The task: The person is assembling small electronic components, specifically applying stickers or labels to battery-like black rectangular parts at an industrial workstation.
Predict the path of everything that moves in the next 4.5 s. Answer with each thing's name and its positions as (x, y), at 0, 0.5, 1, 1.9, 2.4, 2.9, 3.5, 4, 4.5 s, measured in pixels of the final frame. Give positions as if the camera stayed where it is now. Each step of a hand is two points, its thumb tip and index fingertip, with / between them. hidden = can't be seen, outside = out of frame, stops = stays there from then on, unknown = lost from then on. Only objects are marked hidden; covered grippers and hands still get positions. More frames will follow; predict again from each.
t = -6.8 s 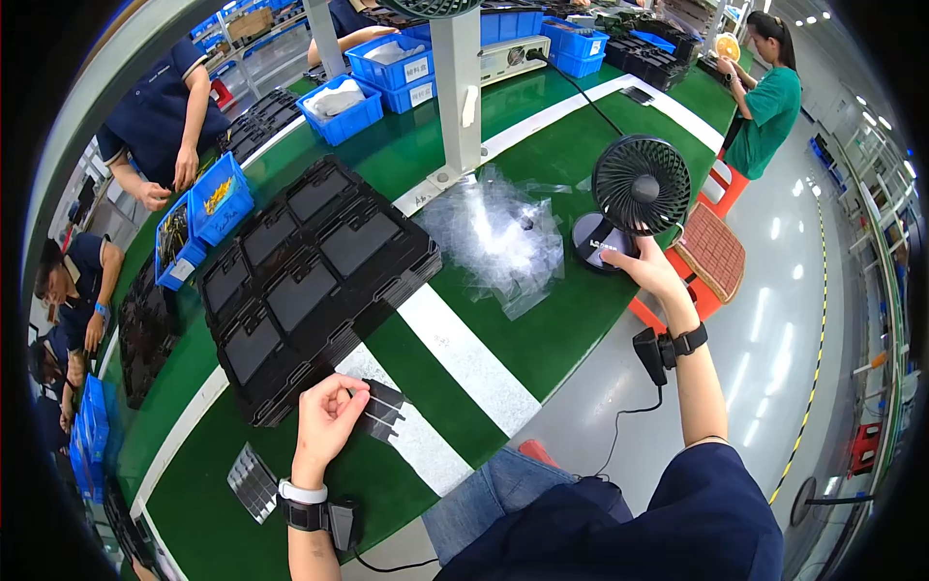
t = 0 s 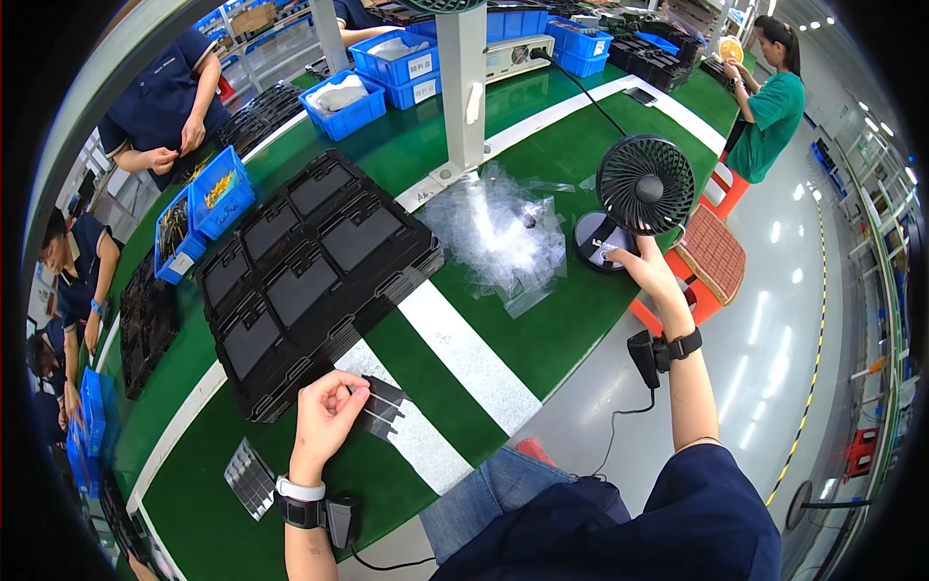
black desk fan: (639, 202) (637, 201) (638, 202) (633, 204) (625, 204) stops
right hand: (607, 253)/(614, 217) (607, 252)/(615, 218) (607, 253)/(615, 216) (614, 258)/(620, 222) (636, 221)/(644, 175) (680, 219)/(667, 174) (606, 252)/(624, 218) (602, 255)/(621, 231) (602, 256)/(619, 226)

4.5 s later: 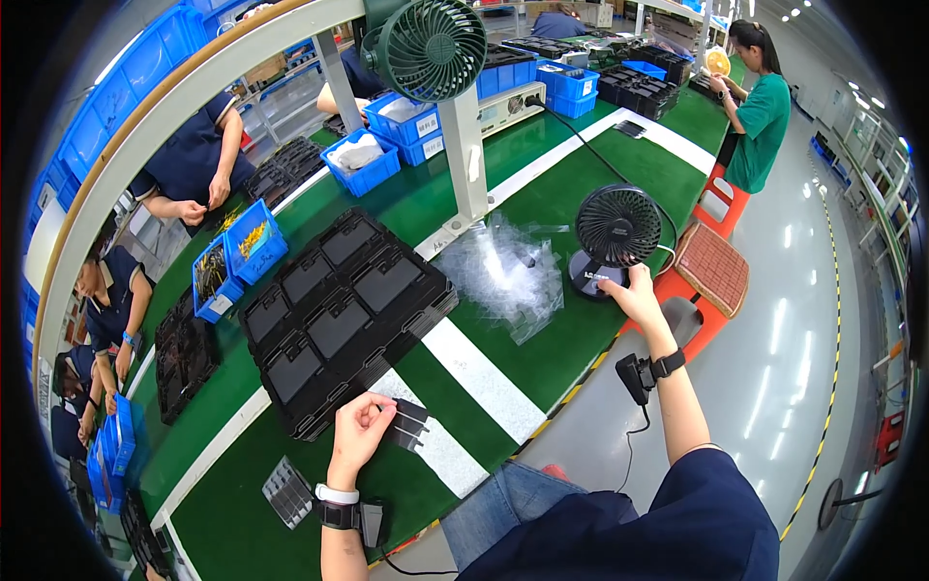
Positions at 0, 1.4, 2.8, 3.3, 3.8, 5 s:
right hand: (599, 285)/(613, 256) (603, 281)/(615, 253) (626, 245)/(626, 207) (629, 236)/(620, 215) (641, 238)/(631, 214) (368, 416)/(372, 407)

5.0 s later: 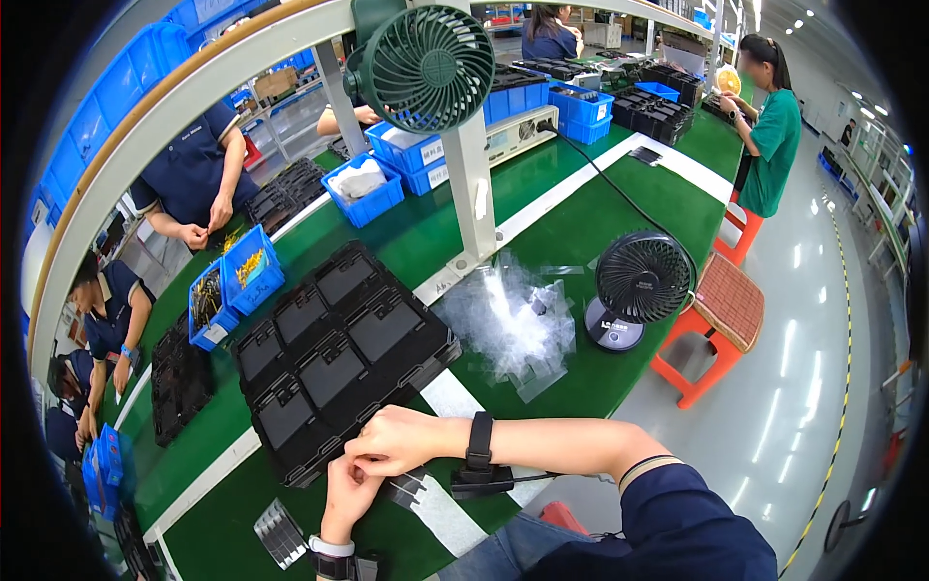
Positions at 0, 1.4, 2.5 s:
right hand: (363, 466)/(368, 456) (625, 369)/(623, 338) (627, 371)/(623, 334)

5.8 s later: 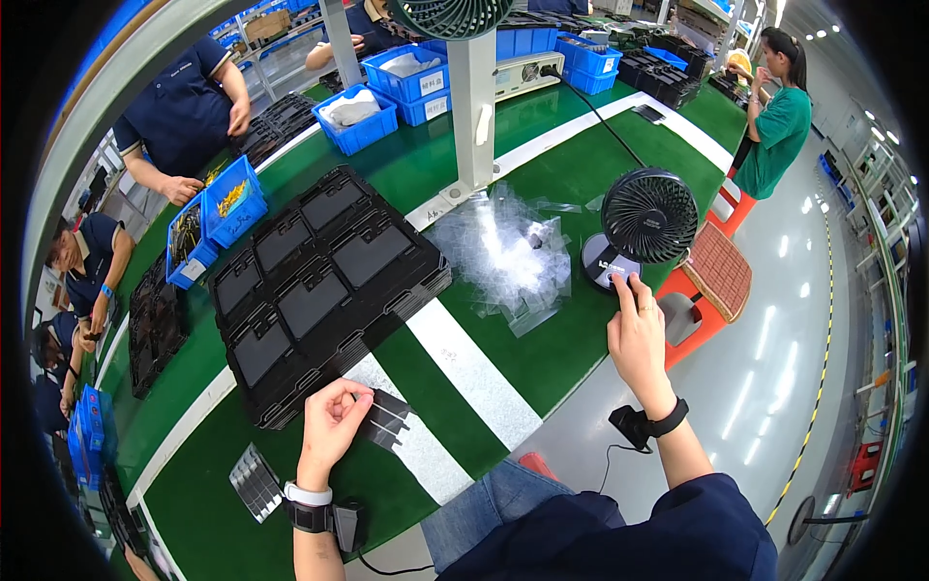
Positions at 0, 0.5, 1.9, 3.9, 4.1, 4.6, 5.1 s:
left hand: (368, 398)/(369, 397) (370, 395)/(370, 395) (387, 390)/(386, 388) (388, 410)/(374, 400) (388, 412)/(378, 398) (388, 408)/(375, 399) (383, 398)/(377, 397)

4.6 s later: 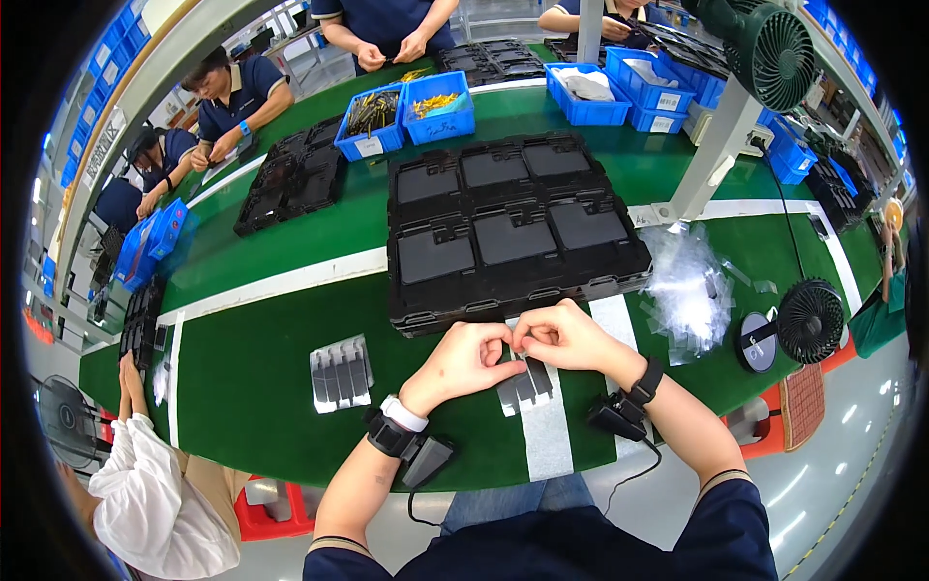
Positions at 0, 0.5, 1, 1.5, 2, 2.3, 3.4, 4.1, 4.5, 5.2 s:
clear sheet of black sticker strips: (524, 383) (525, 385) (524, 384) (526, 381) (524, 377) (521, 372) (526, 349) (521, 362) stops
left hand: (521, 367)/(513, 353) (522, 356)/(516, 352) (522, 356)/(514, 351) (520, 352)/(513, 349) (523, 359)/(517, 344) (518, 367)/(517, 340) (524, 354)/(518, 353) (524, 359)/(515, 352) (517, 345)/(513, 352) (514, 348)/(513, 353)
right hand: (526, 345)/(520, 345) (532, 346)/(525, 347) (535, 347)/(527, 345) (534, 375)/(534, 353) (535, 383)/(536, 357) (535, 386)/(527, 351) (538, 340)/(522, 314) (538, 333)/(535, 330) (535, 341)/(535, 335) (534, 346)/(536, 342)

